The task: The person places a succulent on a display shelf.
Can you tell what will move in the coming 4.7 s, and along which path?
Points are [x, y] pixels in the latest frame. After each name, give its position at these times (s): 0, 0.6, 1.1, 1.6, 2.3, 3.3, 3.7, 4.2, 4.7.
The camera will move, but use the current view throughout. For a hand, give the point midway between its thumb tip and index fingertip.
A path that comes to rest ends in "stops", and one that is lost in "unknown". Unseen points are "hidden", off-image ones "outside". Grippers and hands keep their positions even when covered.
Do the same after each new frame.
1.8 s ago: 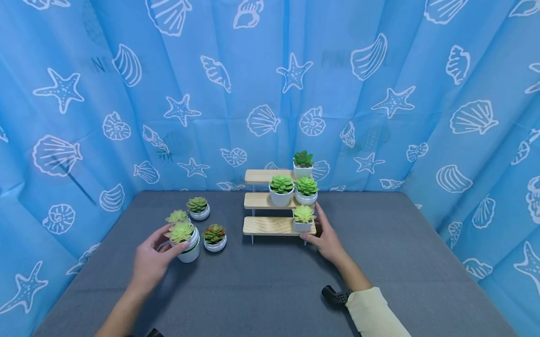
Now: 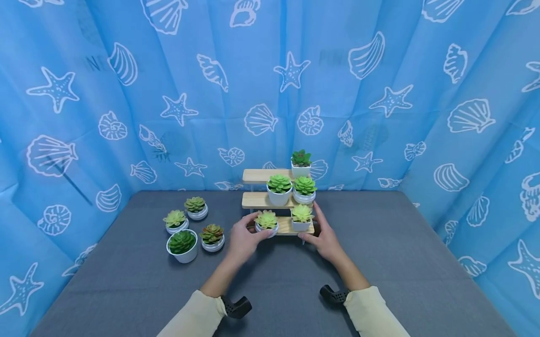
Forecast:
pale green succulent in round white pot: [267, 223] [277, 220] stops
dark green succulent in wide white pot: [182, 245] [182, 245] [182, 245] [182, 245] [182, 245] [181, 246] [176, 244] [183, 229] [214, 226]
left hand: [272, 220] [279, 217] [275, 219] [250, 217] [208, 230] [186, 240] [179, 238] [188, 223] [220, 217]

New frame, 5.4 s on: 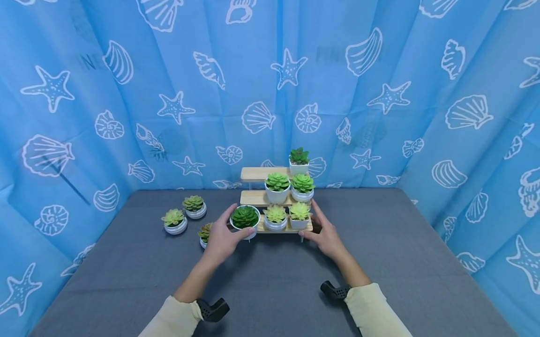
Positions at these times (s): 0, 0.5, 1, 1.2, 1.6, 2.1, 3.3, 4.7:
reddish succulent in round white pot: [206, 235] [206, 235] [206, 235] [206, 235] [206, 235] [206, 235] [210, 236] [227, 191]
left hand: [250, 214] [254, 211] [253, 209] [252, 209] [236, 211] [215, 226] [216, 235] [232, 190]

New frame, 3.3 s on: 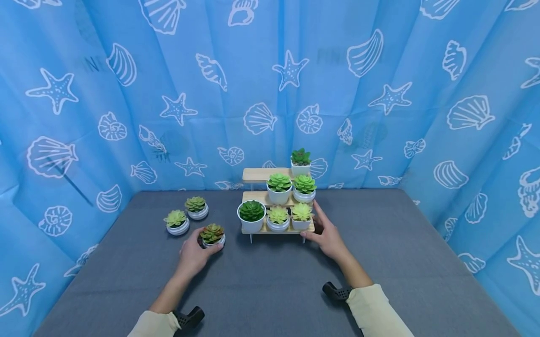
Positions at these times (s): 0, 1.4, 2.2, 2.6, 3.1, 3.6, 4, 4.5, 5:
reddish succulent in round white pot: [213, 237] [229, 191] [239, 188] [243, 188] [246, 188] [248, 188] [252, 188] stops
left hand: [218, 236] [234, 191] [244, 188] [245, 189] [245, 190] [247, 191] [250, 190] [249, 191] [231, 197]

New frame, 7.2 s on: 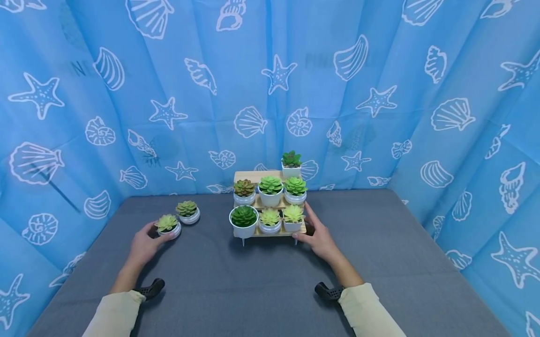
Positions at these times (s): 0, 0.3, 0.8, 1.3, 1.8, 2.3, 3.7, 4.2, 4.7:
pale green succulent in round white pot: [168, 227] [165, 225] [152, 212] [160, 192] [182, 179] [202, 173] [243, 166] [246, 166] [256, 166]
left hand: [171, 228] [168, 226] [155, 213] [163, 193] [185, 179] [205, 173] [245, 165] [245, 168] [254, 169]

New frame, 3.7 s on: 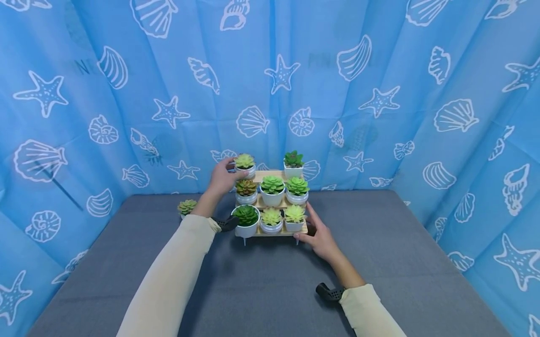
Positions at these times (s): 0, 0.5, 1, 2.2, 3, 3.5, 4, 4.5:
pale green succulent in round white pot: [245, 166] [248, 165] [258, 166] [266, 165] stops
left hand: [247, 164] [247, 168] [256, 169] [240, 173] [206, 193] [198, 200] [191, 206] [192, 212]

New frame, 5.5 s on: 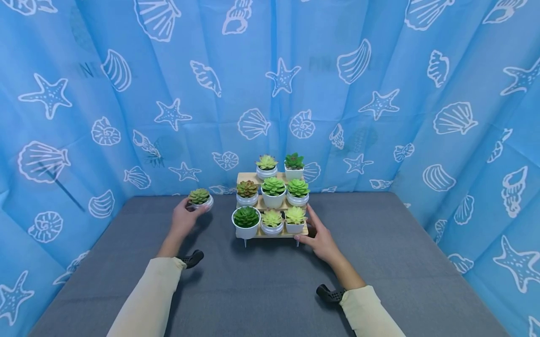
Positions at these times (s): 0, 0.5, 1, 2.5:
olive green succulent in round white pot: [201, 199] [212, 182] [226, 170] [246, 167]
left hand: [206, 200] [219, 184] [233, 171] [249, 168]

